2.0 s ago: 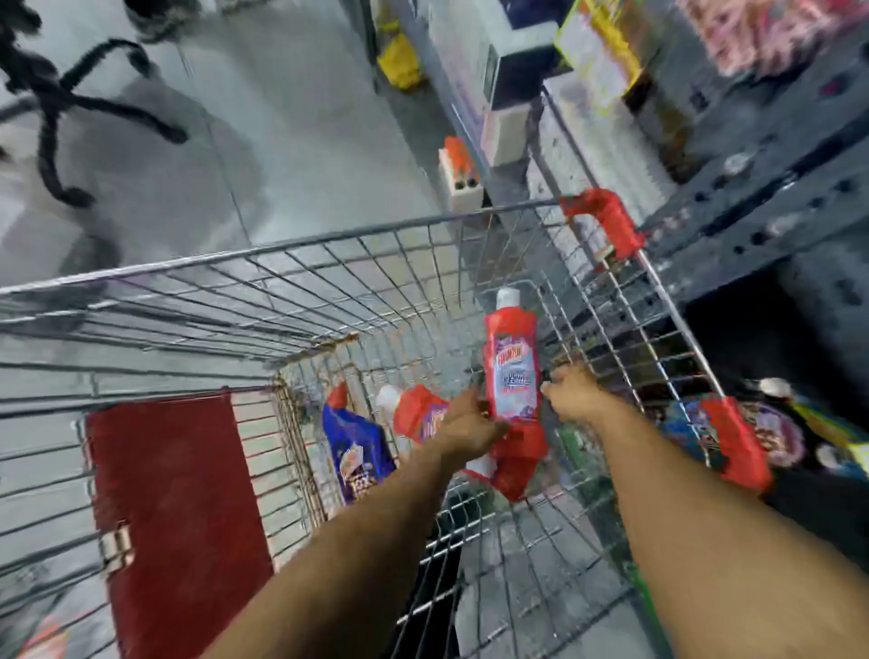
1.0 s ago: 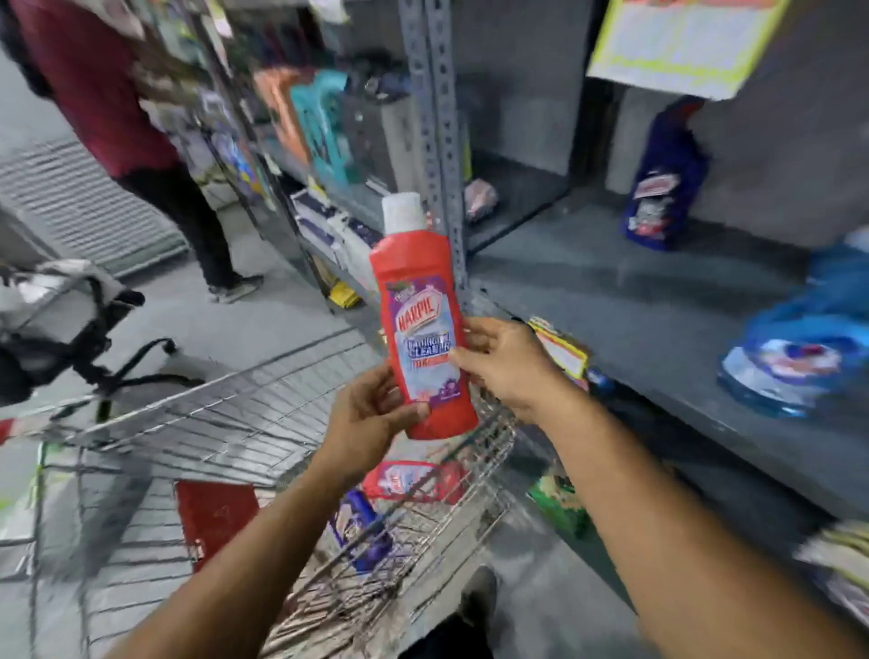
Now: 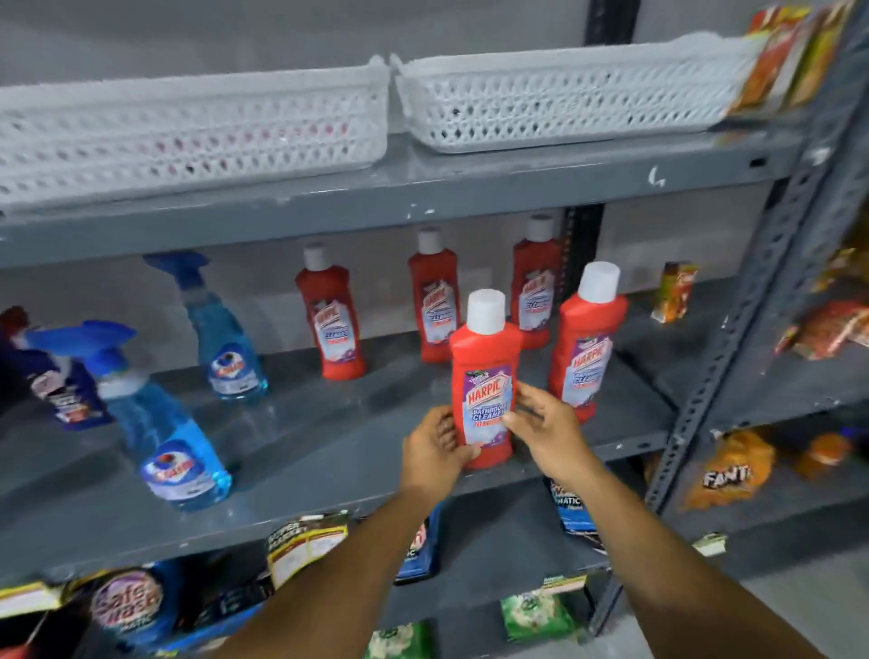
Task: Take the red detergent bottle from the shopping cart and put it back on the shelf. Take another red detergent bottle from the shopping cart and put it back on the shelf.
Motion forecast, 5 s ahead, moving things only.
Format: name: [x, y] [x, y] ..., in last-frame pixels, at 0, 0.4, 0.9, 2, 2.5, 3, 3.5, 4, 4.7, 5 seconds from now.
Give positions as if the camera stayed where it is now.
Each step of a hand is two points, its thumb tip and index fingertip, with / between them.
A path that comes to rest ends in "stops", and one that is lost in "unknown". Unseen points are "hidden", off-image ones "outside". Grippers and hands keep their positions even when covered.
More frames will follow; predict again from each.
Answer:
red Harpic bottle with white cap: [485, 386] [488, 374] [348, 450] stops
red Harpic bottle with white cap: [587, 348] [587, 348] [587, 348] outside outside outside [280, 435] [385, 390] hidden hidden
left hand: [472, 461]/[463, 418] [484, 440]/[470, 401] outside outside outside outside [243, 465]/[245, 436] [344, 408]/[347, 389] outside outside
right hand: [504, 419]/[496, 386] [504, 405]/[504, 374] [366, 574]/[366, 548] outside outside outside [298, 499]/[300, 462] [380, 453]/[382, 423] outside outside

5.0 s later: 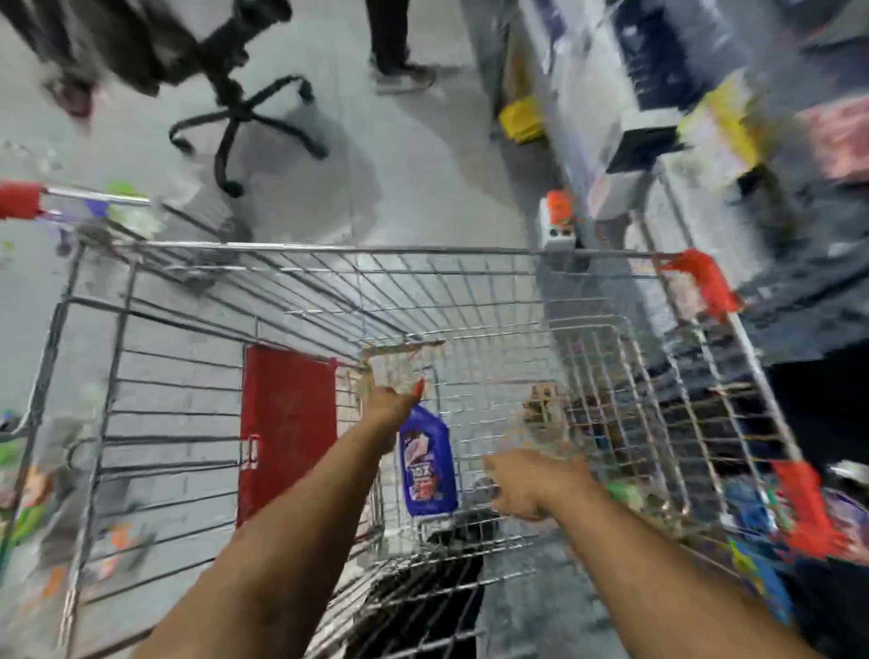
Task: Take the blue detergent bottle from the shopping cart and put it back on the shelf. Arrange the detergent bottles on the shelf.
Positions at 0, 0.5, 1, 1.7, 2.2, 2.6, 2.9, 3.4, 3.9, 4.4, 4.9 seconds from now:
dark blue Harpic bottle with orange cap: [425, 458] [425, 464] [526, 407] outside outside outside outside stops
left hand: [426, 392]/[414, 403] [418, 418]/[416, 426] [529, 377]/[511, 362] unknown
right hand: [490, 495]/[486, 480] [429, 487]/[440, 476] [539, 474]/[554, 433] outside outside outside outside outside unknown

